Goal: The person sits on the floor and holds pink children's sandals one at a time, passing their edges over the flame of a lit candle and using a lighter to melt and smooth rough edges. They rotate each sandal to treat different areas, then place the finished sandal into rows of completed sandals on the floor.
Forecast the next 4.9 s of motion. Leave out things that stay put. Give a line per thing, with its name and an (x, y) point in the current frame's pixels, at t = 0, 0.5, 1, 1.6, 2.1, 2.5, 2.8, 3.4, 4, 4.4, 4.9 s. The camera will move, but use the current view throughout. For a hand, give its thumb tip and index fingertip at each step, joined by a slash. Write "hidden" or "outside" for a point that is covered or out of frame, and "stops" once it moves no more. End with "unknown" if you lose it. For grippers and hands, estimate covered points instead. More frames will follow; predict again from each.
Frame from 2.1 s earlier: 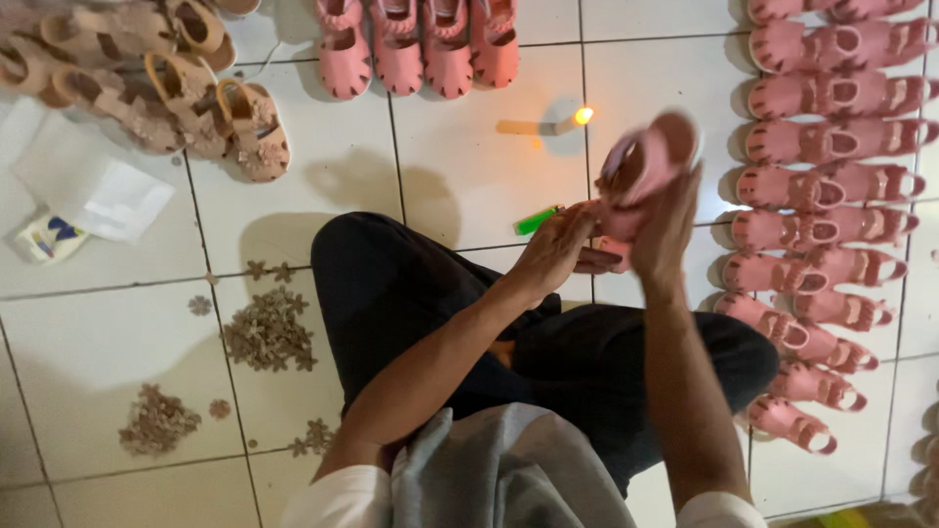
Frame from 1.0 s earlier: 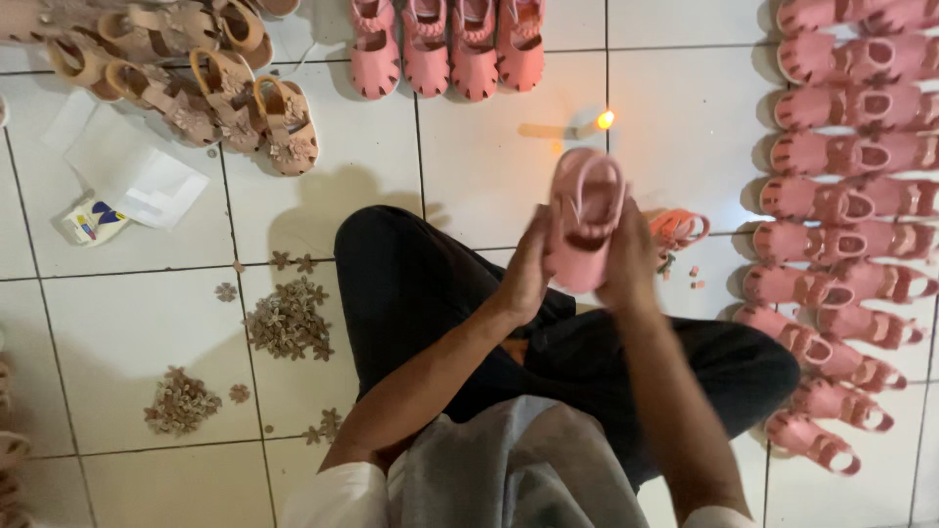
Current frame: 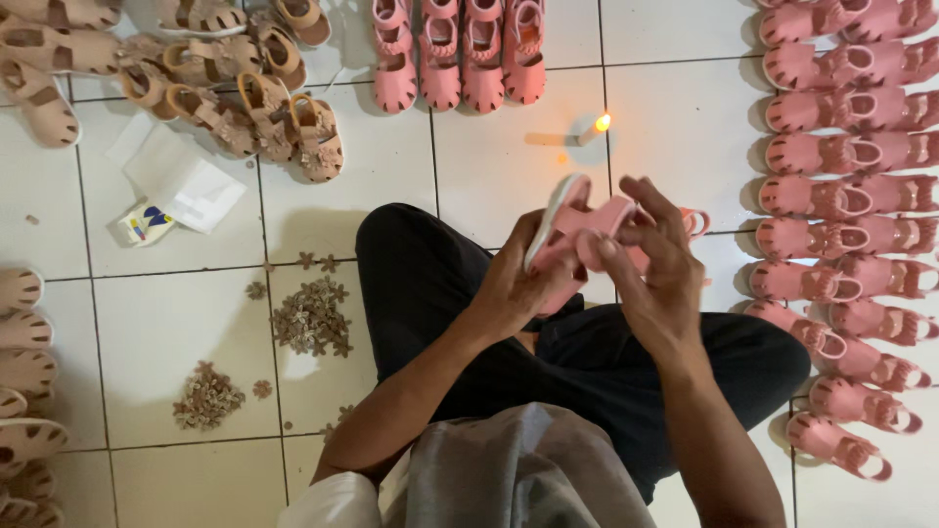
pink children's sandal: (575, 242) (601, 348) (581, 411) (567, 423) (572, 420) (557, 401) (573, 323) (597, 265) (511, 177) (471, 167) (471, 167)
pink children's sandal: (690, 223) (690, 223) (690, 223) (690, 223) (690, 223) (690, 223) (690, 223) (690, 223) (660, 238) (614, 287) (636, 224)
left hand: (574, 255)/(567, 208) (548, 260)/(624, 311) (558, 310)/(609, 353) (557, 327)/(596, 383) (567, 328)/(609, 389) (560, 313)/(594, 372) (550, 274)/(571, 279) (586, 294)/(567, 233) (495, 165)/(484, 160) (577, 246)/(574, 217) (598, 248)/(602, 199)
right hand: (610, 245)/(610, 247) (658, 345)/(656, 263) (635, 417)/(620, 368) (630, 416)/(620, 375) (629, 412)/(606, 371) (628, 395)/(604, 353) (696, 294)/(685, 249) (601, 289)/(593, 273) (657, 245)/(674, 229) (639, 282)/(641, 286) (704, 226)/(666, 213)

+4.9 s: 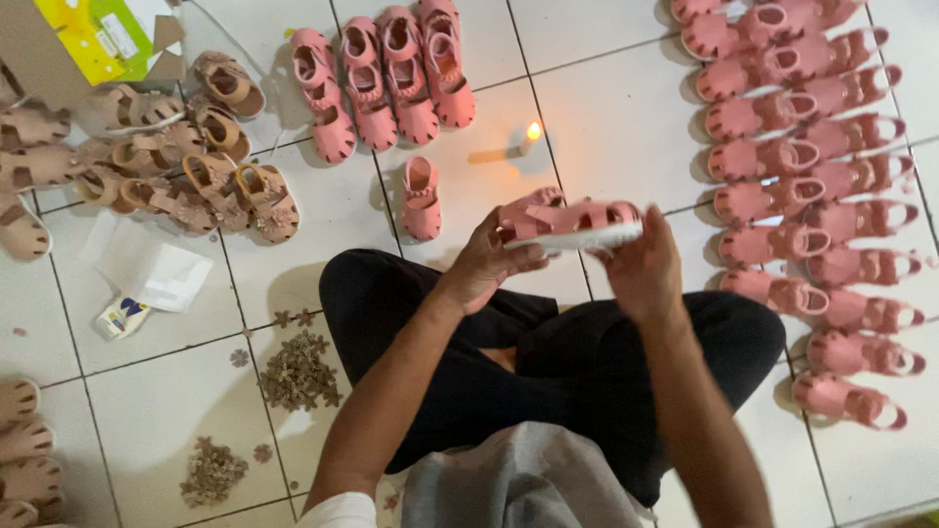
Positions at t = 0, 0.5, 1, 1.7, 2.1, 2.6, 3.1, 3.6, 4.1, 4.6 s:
pink children's sandal: (569, 226) (618, 159) (572, 89) (552, 102) (543, 113) (602, 188) (513, 109) (537, 114) (505, 221) (535, 256)
left hand: (539, 256)/(540, 206) (571, 216)/(548, 185) (500, 127)/(498, 107) (501, 134)/(498, 118) (489, 135)/(489, 113) (550, 203)/(578, 208) (511, 210)/(545, 235) (510, 212)/(547, 235) (470, 209)/(524, 198) (541, 269)/(535, 217)
right hand: (637, 214)/(602, 208) (628, 184)/(624, 169) (588, 85)/(606, 75) (564, 102)/(589, 84) (566, 111)/(578, 97) (636, 204)/(612, 184) (545, 87)/(551, 106) (568, 93)/(574, 110) (570, 221)/(579, 209) (567, 251)/(565, 257)

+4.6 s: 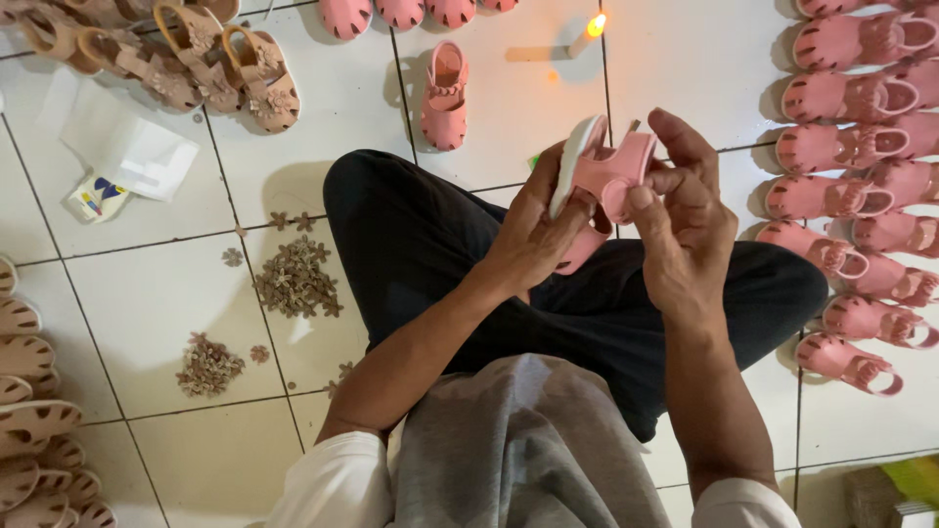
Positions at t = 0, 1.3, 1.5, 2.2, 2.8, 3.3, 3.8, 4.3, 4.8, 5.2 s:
pink children's sandal: (445, 95) (445, 95) (445, 95) (445, 95) (445, 95) (445, 95) (446, 90) (457, 102) (459, 121) (468, 136)
pink children's sandal: (602, 188) (564, 347) (561, 354) (582, 278) (594, 219) (632, 165) (625, 117) (574, 168) (545, 211) (524, 217)
left hand: (592, 203)/(591, 137) (568, 235)/(640, 303) (577, 240)/(644, 313) (572, 224)/(597, 216) (592, 259)/(561, 159) (523, 178)/(484, 128) (467, 131)/(427, 91) (372, 94)/(415, 77) (366, 77)/(443, 68) (425, 124)/(506, 112)
right hand: (637, 186)/(628, 193) (623, 324)/(618, 277) (646, 331)/(627, 284) (681, 237)/(695, 196) (606, 238)/(598, 235) (633, 175)/(633, 156) (611, 154)/(681, 92) (592, 209)/(614, 164) (565, 254)/(582, 201) (536, 251)/(569, 199)

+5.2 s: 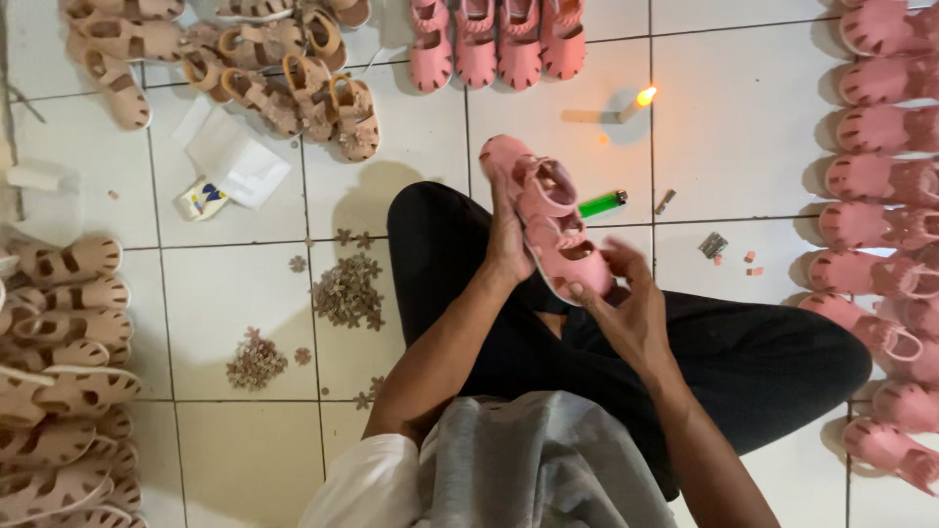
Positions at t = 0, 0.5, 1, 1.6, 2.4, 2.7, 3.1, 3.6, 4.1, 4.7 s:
pink children's sandal: (522, 176) (537, 154) outside outside outside stops
pink children's sandal: (565, 252) (556, 238) outside (613, 37) stops
left hand: (487, 161)/(559, 159) (509, 155)/(560, 157) (569, 61)/(555, 7) (580, 31)/outside (471, 225)/(463, 222) (501, 394)/(496, 386) outside outside unknown
right hand: (573, 283)/(608, 240) (551, 233)/(574, 205) outside (602, 14)/outside (705, 224)/(666, 226) (637, 384)/(633, 377) (843, 480)/(815, 437) (876, 422)/(847, 394) (921, 362)/(873, 338) (889, 352)/(883, 334)

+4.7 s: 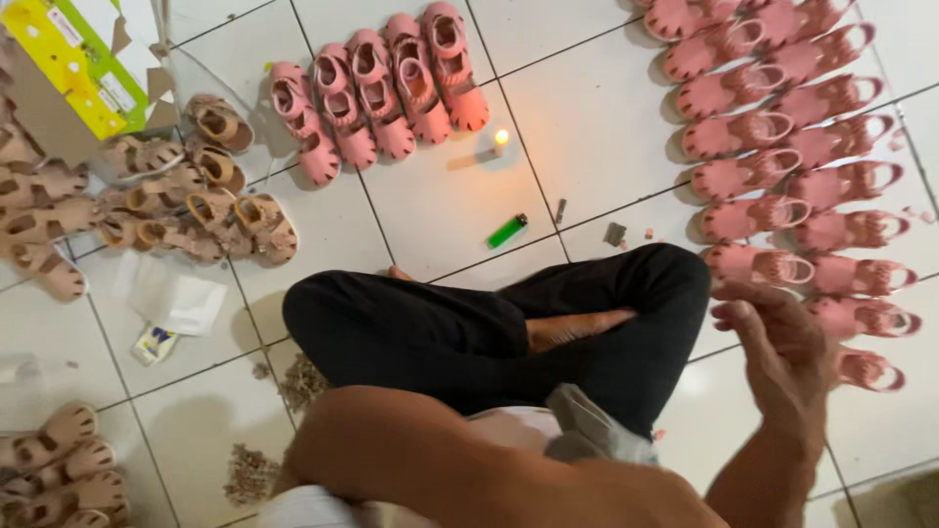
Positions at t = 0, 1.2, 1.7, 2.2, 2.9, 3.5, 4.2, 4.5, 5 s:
pink children's sandal: (863, 317) (860, 319) (687, 265) (476, 231) (535, 223) (567, 149) (509, 92) stops
pink children's sandal: (866, 368) (833, 361) (698, 306) (587, 187) (554, 177) stops
left hand: outside (474, 261)/(474, 261) (549, 246)/(572, 252) (443, 229)/(460, 210) (518, 261)/(511, 229) (509, 224)/(498, 197) (449, 190)/(452, 176) (449, 191)/(452, 179) (446, 197)/(452, 184)
right hand: (735, 300)/(729, 285) (838, 327)/(881, 325) (716, 310)/(718, 277) (590, 189)/(583, 155) (573, 242)/(569, 219) (577, 170)/(593, 142) (517, 98)/(533, 78) stops

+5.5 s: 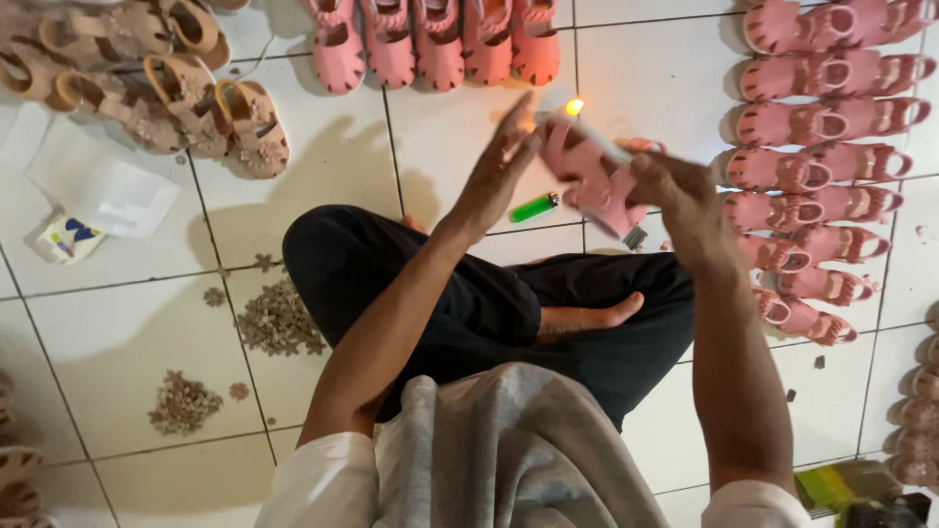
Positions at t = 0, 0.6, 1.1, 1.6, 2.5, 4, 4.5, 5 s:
pink children's sandal: (590, 173) (614, 112) (607, 101) (592, 145) (600, 285) (592, 398) (612, 289) (612, 269)
left hand: (526, 144)/(529, 117) (561, 189)/(588, 219) (534, 190)/(562, 220) (524, 185)/(550, 188) (587, 290)/(596, 241) (575, 281)/(648, 347) (596, 284)/(594, 216) (599, 302)/(578, 220)
right hand: (658, 159)/(631, 151) (661, 119)/(623, 113) (656, 82)/(630, 88) (642, 139)/(602, 153) (719, 262)/(708, 247) (649, 390)/(640, 352) (726, 296)/(725, 277) (609, 284)/(598, 279)

